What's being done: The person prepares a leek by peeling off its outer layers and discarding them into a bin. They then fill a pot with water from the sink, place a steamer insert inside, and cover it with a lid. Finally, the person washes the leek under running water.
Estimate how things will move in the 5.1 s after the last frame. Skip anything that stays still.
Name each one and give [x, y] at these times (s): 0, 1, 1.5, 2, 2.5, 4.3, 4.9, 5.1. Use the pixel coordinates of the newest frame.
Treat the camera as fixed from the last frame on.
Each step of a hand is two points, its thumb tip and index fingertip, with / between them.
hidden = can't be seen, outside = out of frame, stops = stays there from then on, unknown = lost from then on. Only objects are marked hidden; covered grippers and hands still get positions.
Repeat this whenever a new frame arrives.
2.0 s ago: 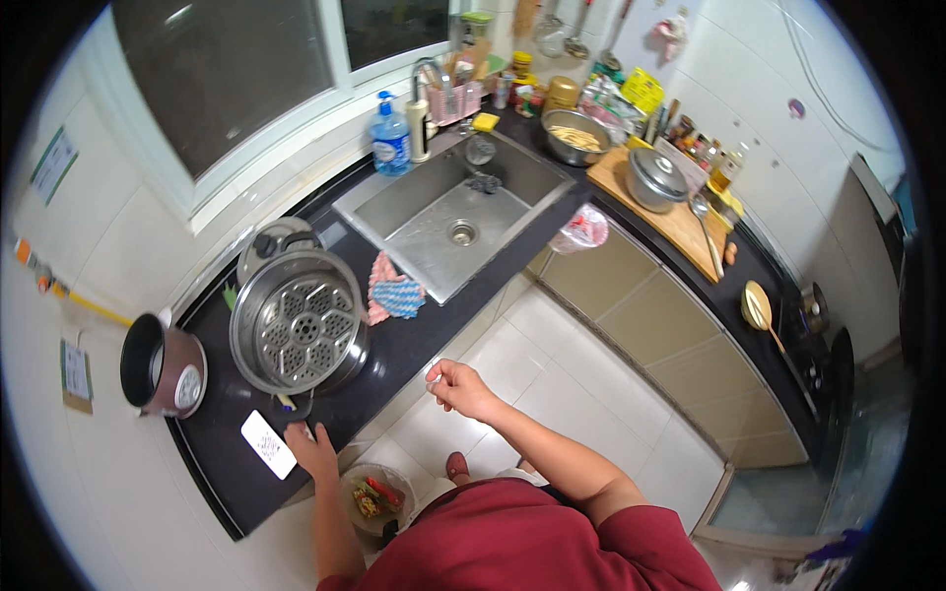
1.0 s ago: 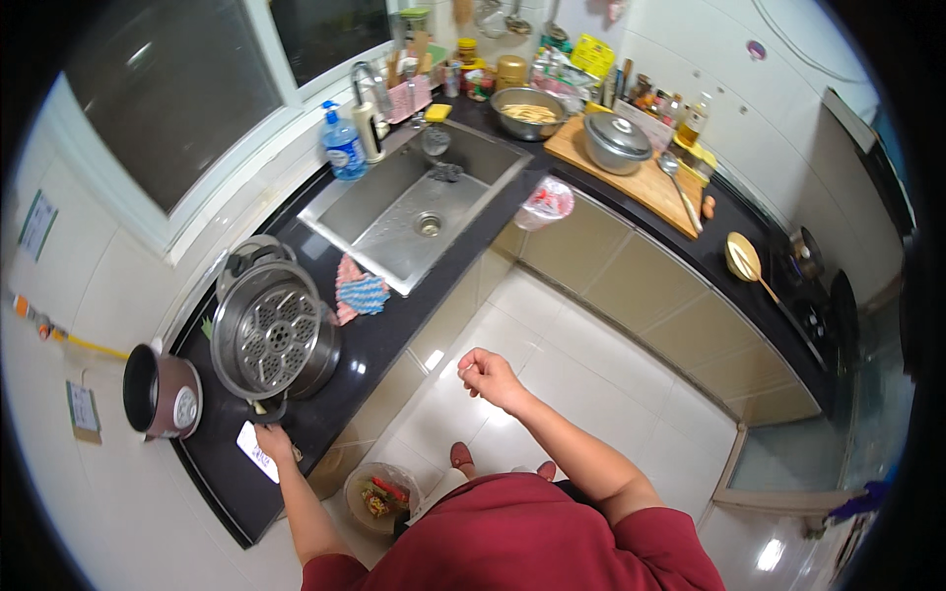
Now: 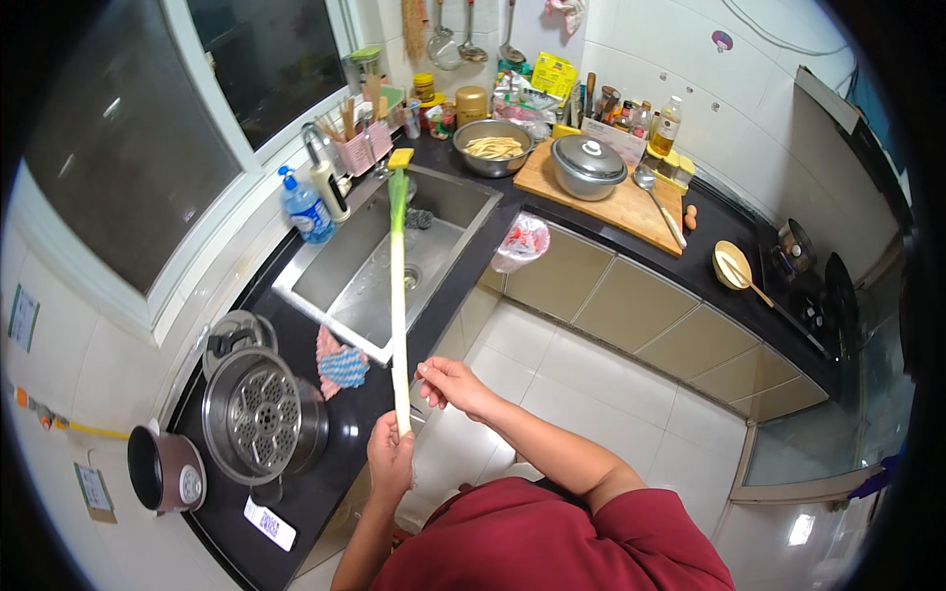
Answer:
long leek: [399, 318] [630, 201] [642, 171] [644, 173] [608, 170] [400, 248] [427, 273] [445, 267]
covered steel bowl with white knob: [588, 165] [588, 165] [588, 165] [586, 170] [550, 175] [334, 337] [383, 338] [399, 334]
small blue-purple wrapper scrap: hidden [591, 249] [609, 236] [613, 233] [600, 232] [438, 330] [460, 344] hidden
left hand: [410, 435]/[404, 415] [584, 265]/[580, 242] [558, 186]/[556, 190] [557, 191]/[558, 188] [518, 215]/[516, 211] [337, 409]/[333, 401] [378, 404]/[376, 393] [390, 398]/[389, 388]
right hand: [421, 366]/[418, 381] [606, 236]/[602, 234] [621, 223]/[619, 221] [623, 220]/[620, 218] [602, 215]/[599, 215] [423, 313]/[425, 312] [441, 316]/[445, 314] [455, 314]/[460, 315]

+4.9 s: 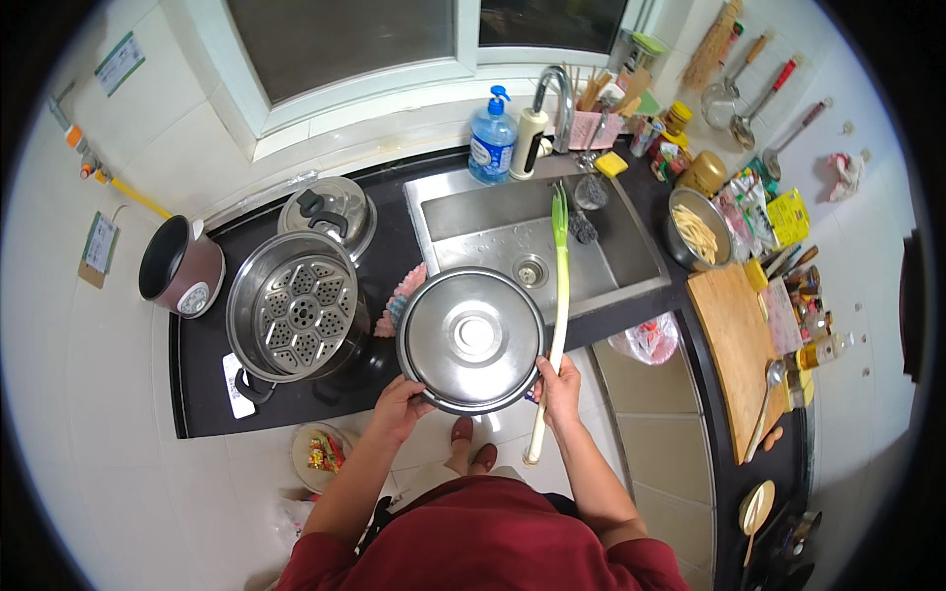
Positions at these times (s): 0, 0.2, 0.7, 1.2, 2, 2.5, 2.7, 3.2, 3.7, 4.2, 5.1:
long leek: [562, 318] [580, 324] [588, 311] [597, 313] [597, 317] [591, 312] [589, 312] [582, 312] stops
covered steel bowl with white knob: [471, 338] [490, 347] [491, 333] [485, 320] [485, 321] [479, 319] stops
domed steel lid with black knob: [327, 216] [327, 216] [327, 216] [330, 214] [342, 210] [370, 199] [379, 163] [317, 241] [283, 295] [284, 304] [288, 253]
steel steamer pot with perforated insert: [297, 309] [297, 309] [297, 309] [297, 309] [297, 309] [297, 309] [297, 309] [297, 309] [297, 309] [297, 309] [303, 275]
left hand: [417, 383]/[423, 371] [431, 385]/[438, 374] [426, 355]/[427, 359] [331, 205]/[325, 193] [317, 202]/[314, 189] [349, 188]/[350, 171] [350, 164]/[352, 145] [281, 220]/[285, 194] [258, 279]/[257, 254] [248, 307]/[221, 277] [239, 314]/[246, 322]
right hand: [538, 357]/[542, 358] [550, 365]/[553, 370] [554, 352]/[557, 358] [550, 347]/[554, 351] [549, 350]/[552, 355] [544, 348]/[548, 353] [543, 346]/[548, 351] stops

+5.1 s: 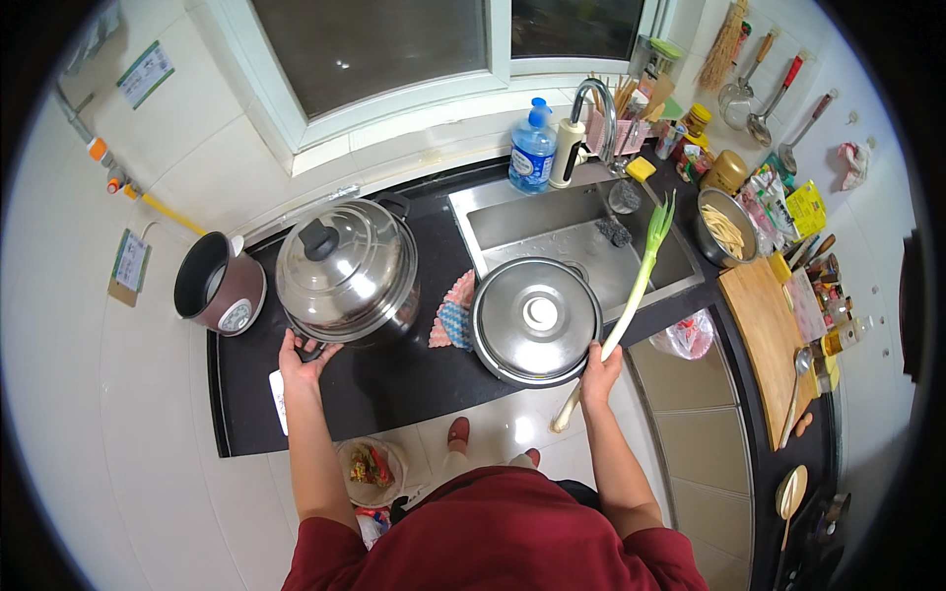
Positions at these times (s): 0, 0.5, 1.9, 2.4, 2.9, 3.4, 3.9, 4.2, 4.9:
long leek: [630, 307] [635, 310] [636, 314] [634, 316] [634, 316] [609, 304] [500, 298] [465, 284] [499, 290]
covered steel bowl with white knob: [537, 321] [539, 323] [540, 327] [537, 325] [536, 326] [513, 320] [415, 327] [390, 319] [391, 318]
domed steel lid with black knob: [340, 267] [338, 226] [335, 200] stops
steel steamer pot with perforated insert: [356, 290] [352, 250] [350, 227] stops
pink and blue dishcloth: [454, 315] [454, 315] [458, 300] [393, 326] [426, 245] stops
left hand: [289, 330]/[298, 338] [277, 274]/[283, 285] [472, 324]/[479, 302] [398, 352]/[402, 329] [459, 258]/[458, 251] [448, 270]/[461, 283] [351, 289]/[364, 304] [325, 289]/[341, 298] [361, 379]/[370, 383]
right hand: [594, 342]/[597, 350] [599, 347]/[602, 355] [601, 350]/[602, 353] [599, 349]/[601, 356] [596, 350]/[598, 357] [574, 346]/[578, 353] [480, 341]/[487, 348] [453, 328]/[462, 336] [489, 335]/[492, 339]

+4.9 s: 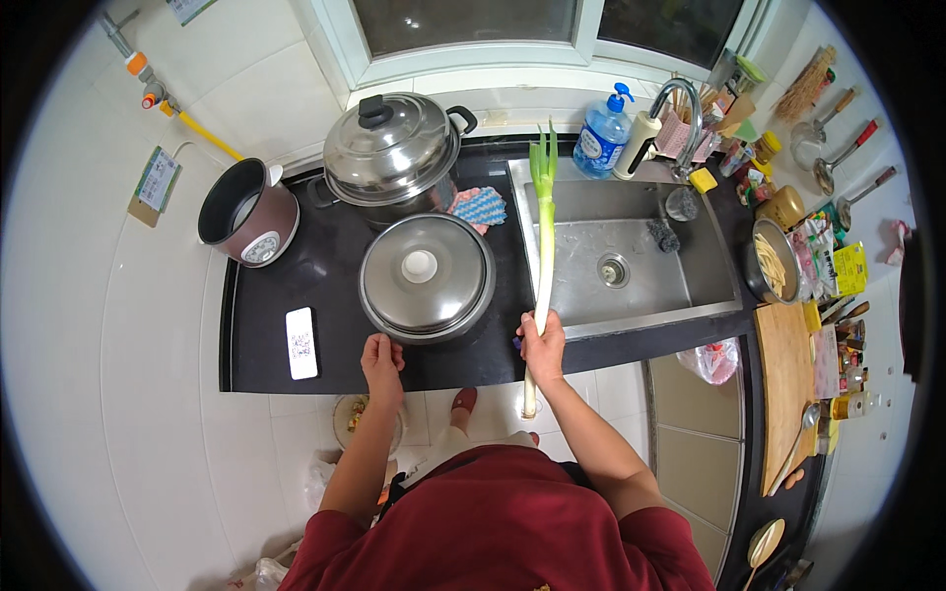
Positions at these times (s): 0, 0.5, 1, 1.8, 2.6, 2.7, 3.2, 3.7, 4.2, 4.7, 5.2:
long leek: [545, 270] [598, 287] [707, 331] [757, 323] [680, 284] [673, 283] [670, 282] [654, 274] [659, 266] [674, 278] [695, 262]
small blue-purple wrapper scrap: [517, 343] [565, 356] [665, 389] hidden [718, 286] [706, 278] [707, 275] [721, 330] [714, 352] hidden hidden
left hand: [384, 335]/[392, 342] [368, 338]/[375, 342] [623, 360]/[622, 370] [735, 311]/[734, 324] [678, 298]/[679, 287] [678, 295]/[676, 283] [669, 288]/[659, 283] [659, 273]/[653, 286] [669, 267]/[661, 271] [689, 299]/[694, 289] [665, 243]/[676, 221]
right hand: [526, 315]/[529, 320] [577, 328]/[578, 333] [684, 359]/[682, 363] [741, 349]/[738, 351] [714, 291]/[714, 285] [714, 281]/[714, 287] [709, 273]/[704, 268] [721, 334]/[721, 327] [720, 350]/[723, 349] [717, 306]/[725, 290] [717, 301]/[714, 299]

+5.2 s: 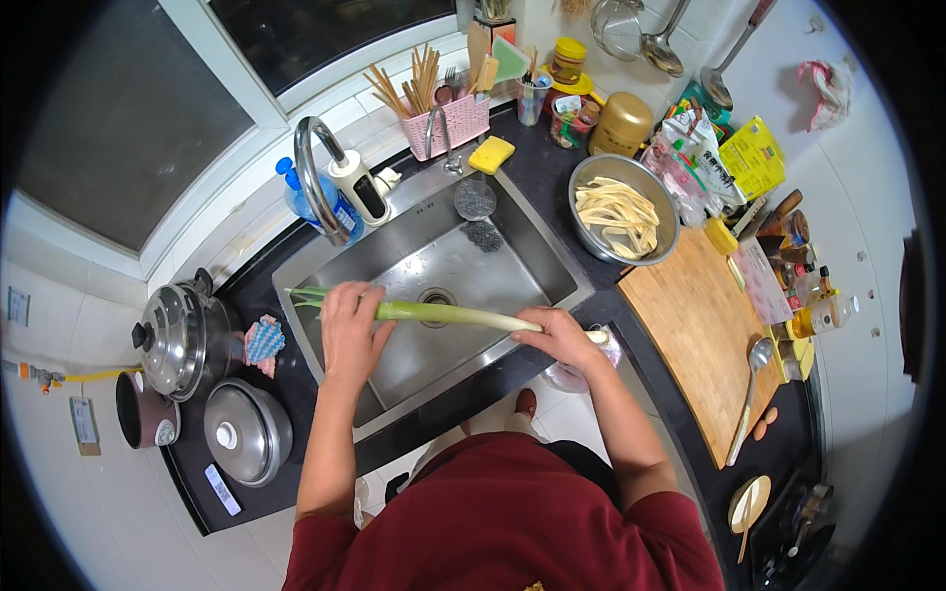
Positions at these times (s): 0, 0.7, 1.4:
long leek: [451, 315] [436, 333] [507, 319]
left hand: [391, 324]/[387, 295] [436, 346]/[435, 327] [534, 340]/[541, 328]
right hand: [516, 335]/[517, 329] [468, 337]/[477, 333] [546, 358]/[554, 344]

